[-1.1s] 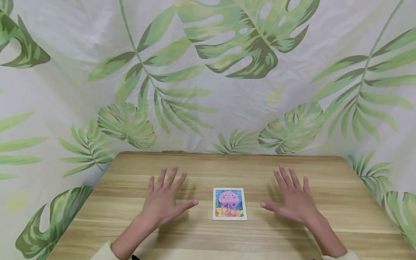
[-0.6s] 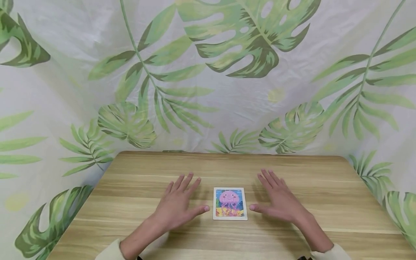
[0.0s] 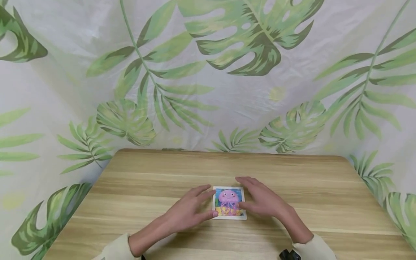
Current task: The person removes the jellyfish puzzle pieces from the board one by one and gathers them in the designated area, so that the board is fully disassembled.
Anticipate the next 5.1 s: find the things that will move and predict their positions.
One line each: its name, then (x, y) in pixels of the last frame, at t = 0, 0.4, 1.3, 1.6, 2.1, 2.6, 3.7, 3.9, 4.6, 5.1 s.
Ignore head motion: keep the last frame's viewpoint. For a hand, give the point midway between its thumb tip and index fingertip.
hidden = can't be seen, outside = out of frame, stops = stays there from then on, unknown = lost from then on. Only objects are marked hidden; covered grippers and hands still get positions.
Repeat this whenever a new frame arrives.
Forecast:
blue and pink corner puzzle piece: (220, 193) (220, 193) (220, 193) (220, 193) (220, 193) (220, 193) (220, 191) (220, 191) (222, 191) (234, 190)
left hand: (209, 200) (209, 204) (209, 213) stops
right hand: (229, 189) (221, 191) (215, 191) (215, 190) (214, 189) (214, 189) (214, 189) (214, 188) (217, 188) (227, 186)

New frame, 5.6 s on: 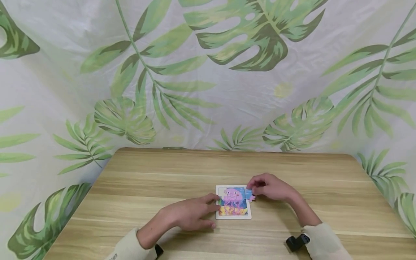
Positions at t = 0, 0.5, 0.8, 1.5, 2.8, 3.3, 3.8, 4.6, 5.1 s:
blue and pink corner puzzle piece: (250, 194) (262, 192) (260, 190) stops
right hand: (241, 190) (252, 187) (251, 185) (250, 183) (249, 185) (239, 185) (226, 190) (224, 192) (224, 192)

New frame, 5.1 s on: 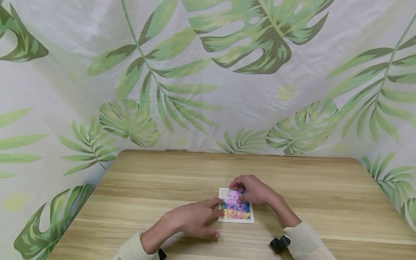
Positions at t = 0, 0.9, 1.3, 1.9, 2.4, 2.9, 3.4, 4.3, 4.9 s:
pink jellyfish face puzzle piece: (235, 194) (234, 194) (237, 193) (254, 191) (271, 192) (277, 194) (275, 193) stops
right hand: (227, 194) (227, 190) (228, 187) (245, 185) (261, 188) stops

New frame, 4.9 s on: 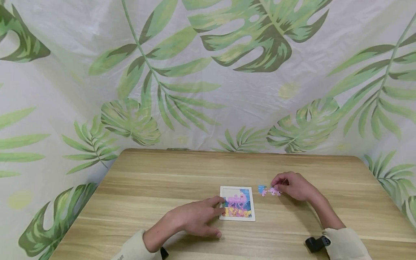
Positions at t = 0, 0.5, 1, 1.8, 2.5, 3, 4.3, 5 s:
right hand: (265, 186) (264, 186) (254, 187) (236, 191) (236, 194) (237, 194) (236, 191) (242, 187)

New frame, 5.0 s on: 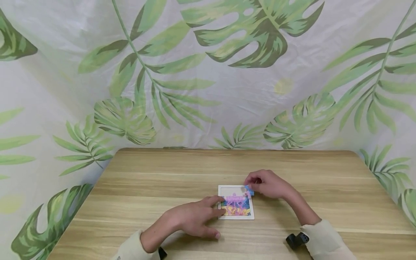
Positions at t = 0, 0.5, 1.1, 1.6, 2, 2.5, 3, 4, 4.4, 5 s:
blue and pink corner puzzle piece: (248, 191) (264, 190) (282, 190) (289, 190) (285, 189) stops
right hand: (239, 185) (254, 184) (271, 184) (277, 186) (273, 184) (274, 184) (276, 184) (251, 186) (236, 189) (222, 195)

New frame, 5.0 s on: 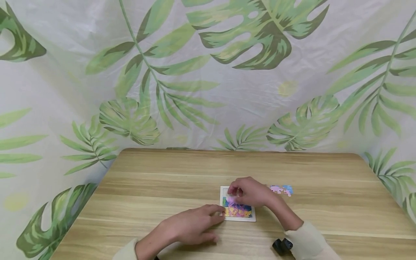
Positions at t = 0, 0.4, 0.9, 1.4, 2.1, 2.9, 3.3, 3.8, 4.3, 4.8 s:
green, blue and pink edge puzzle piece: (227, 202) (227, 202) (227, 202) (228, 201) (247, 197) (265, 199) stops
right hand: (224, 196) (222, 200) (223, 199) (220, 197) (238, 193) (254, 195) (256, 196) (258, 198) (257, 197) (255, 196)

